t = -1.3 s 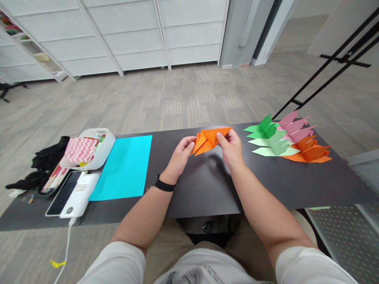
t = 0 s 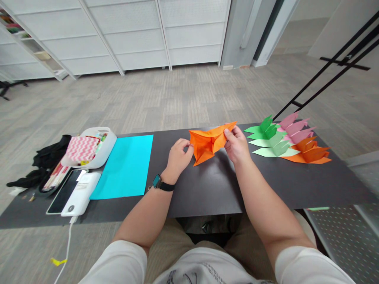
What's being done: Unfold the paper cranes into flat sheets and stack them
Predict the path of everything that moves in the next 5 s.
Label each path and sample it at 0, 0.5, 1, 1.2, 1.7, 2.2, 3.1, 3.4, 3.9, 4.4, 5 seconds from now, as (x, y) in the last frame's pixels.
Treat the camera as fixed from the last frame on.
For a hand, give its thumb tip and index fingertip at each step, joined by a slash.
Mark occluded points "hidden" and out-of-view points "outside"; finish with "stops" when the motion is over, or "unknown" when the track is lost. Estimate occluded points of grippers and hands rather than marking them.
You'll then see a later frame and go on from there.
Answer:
orange origami paper: (209, 142) (206, 144) (199, 150) (197, 160) (196, 157) (200, 167) (196, 166) (198, 169) (201, 169) (201, 172) (201, 172)
left hand: (191, 146)/(191, 150) (187, 145)/(184, 151) (181, 153)/(176, 155) (185, 158)/(186, 160) (196, 168)/(196, 167) (204, 183)/(197, 157) (200, 171)/(194, 169) (199, 177)/(197, 166) (198, 181)/(198, 163) (191, 193)/(191, 163) (181, 194)/(184, 160)
right hand: (224, 130)/(225, 126) (226, 130)/(227, 128) (215, 135)/(219, 131) (207, 142)/(209, 135) (211, 141)/(215, 128) (199, 159)/(201, 161) (205, 166)/(210, 157) (208, 160)/(209, 157) (214, 162)/(213, 147) (214, 177)/(208, 160) (220, 180)/(210, 155)

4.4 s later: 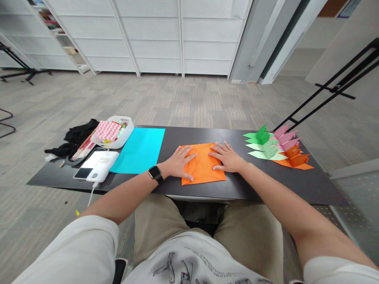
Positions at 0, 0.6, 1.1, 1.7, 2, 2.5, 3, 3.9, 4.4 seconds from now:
orange origami paper: (203, 163) (203, 164) (202, 160) (205, 158) (205, 147) (201, 161) (197, 162) (197, 161) (199, 159)
left hand: (193, 179)/(195, 155) (184, 178)/(189, 153) (196, 182)/(197, 175) (190, 168)/(190, 169) (180, 137)/(181, 137) (196, 154)/(195, 146) (201, 170)/(196, 152) (186, 180)/(186, 154) (199, 182)/(198, 168)
right hand: (213, 168)/(210, 155) (218, 172)/(212, 151) (217, 167)/(213, 150) (226, 160)/(221, 157) (230, 160)/(232, 164) (222, 161)/(225, 162) (199, 156)/(196, 147) (203, 159)/(202, 148) (202, 158)/(205, 143)

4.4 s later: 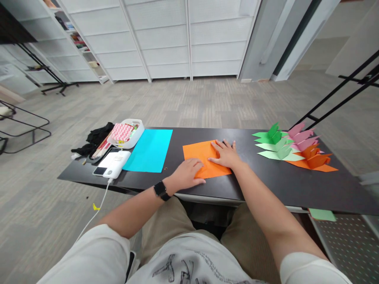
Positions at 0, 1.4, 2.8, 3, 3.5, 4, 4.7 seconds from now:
orange origami paper: (205, 159) (147, 139) (151, 152) stops
left hand: (204, 181)/(204, 167) (139, 155)/(137, 156) (159, 162)/(156, 154) (159, 164)/(155, 155) (157, 164)/(154, 155) (159, 163)/(156, 155) (144, 168)/(152, 162)
right hand: (209, 158)/(211, 143) (235, 139)/(236, 135) (235, 139)/(235, 136) (235, 139)/(235, 136) (233, 139)/(234, 137) stops

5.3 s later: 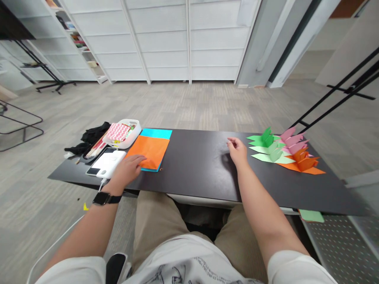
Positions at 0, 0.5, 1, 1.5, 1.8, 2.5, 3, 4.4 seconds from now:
light green paper crane: (275, 156) (275, 156) (235, 152) (203, 148) (200, 148) (201, 144) (199, 140) (203, 157)
left hand: (140, 165)/(147, 159) (196, 152)/(203, 151) (200, 147)/(203, 148) (206, 150)/(206, 144) (206, 150)/(205, 149) (201, 146)/(203, 147) (199, 144)/(203, 146) (205, 147)/(204, 151)
right hand: (229, 142)/(228, 140) (274, 137)/(278, 131) unknown

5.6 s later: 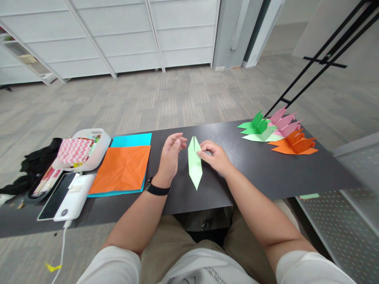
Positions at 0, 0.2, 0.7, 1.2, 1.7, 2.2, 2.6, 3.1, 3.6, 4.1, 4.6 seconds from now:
light green paper crane: (195, 163) (206, 148) (200, 152) (200, 153) (196, 147) (194, 146) (194, 146) (198, 149) (199, 146) (199, 146) (205, 153)
left hand: (181, 141)/(183, 137) (191, 149)/(192, 142) (197, 151)/(197, 152) (199, 153)/(196, 152) (196, 150)/(186, 139) (198, 151)/(190, 148) (196, 147)/(193, 149) (195, 148)/(195, 150) (201, 155)/(192, 150) (194, 148)/(190, 144) (197, 153)/(194, 155)
right hand: (197, 153)/(203, 156) (208, 141)/(210, 144) (204, 142)/(206, 146) (205, 142)/(206, 144) (202, 145)/(201, 151) (198, 150)/(199, 151) (198, 151)/(199, 151) (201, 148)/(200, 142) (202, 148)/(203, 143) (202, 147)/(204, 143) (199, 154)/(198, 152)

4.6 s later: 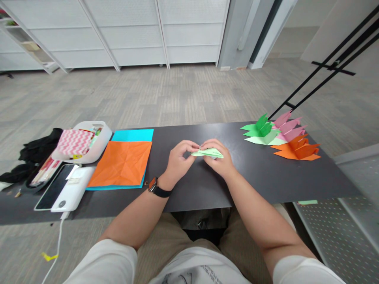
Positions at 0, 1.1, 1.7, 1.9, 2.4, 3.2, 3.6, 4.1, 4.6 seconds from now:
light green paper crane: (208, 153) (209, 156) (206, 150) (204, 152) (199, 149) (194, 149) (194, 149) (196, 151) (196, 153)
left hand: (199, 153)/(197, 154) (196, 156)/(198, 146) (198, 152)/(195, 155) (199, 152)/(196, 154) (200, 150)/(197, 148) (195, 145)/(194, 143) (199, 150)/(196, 147) (198, 151)/(196, 152) (201, 155)/(201, 152)

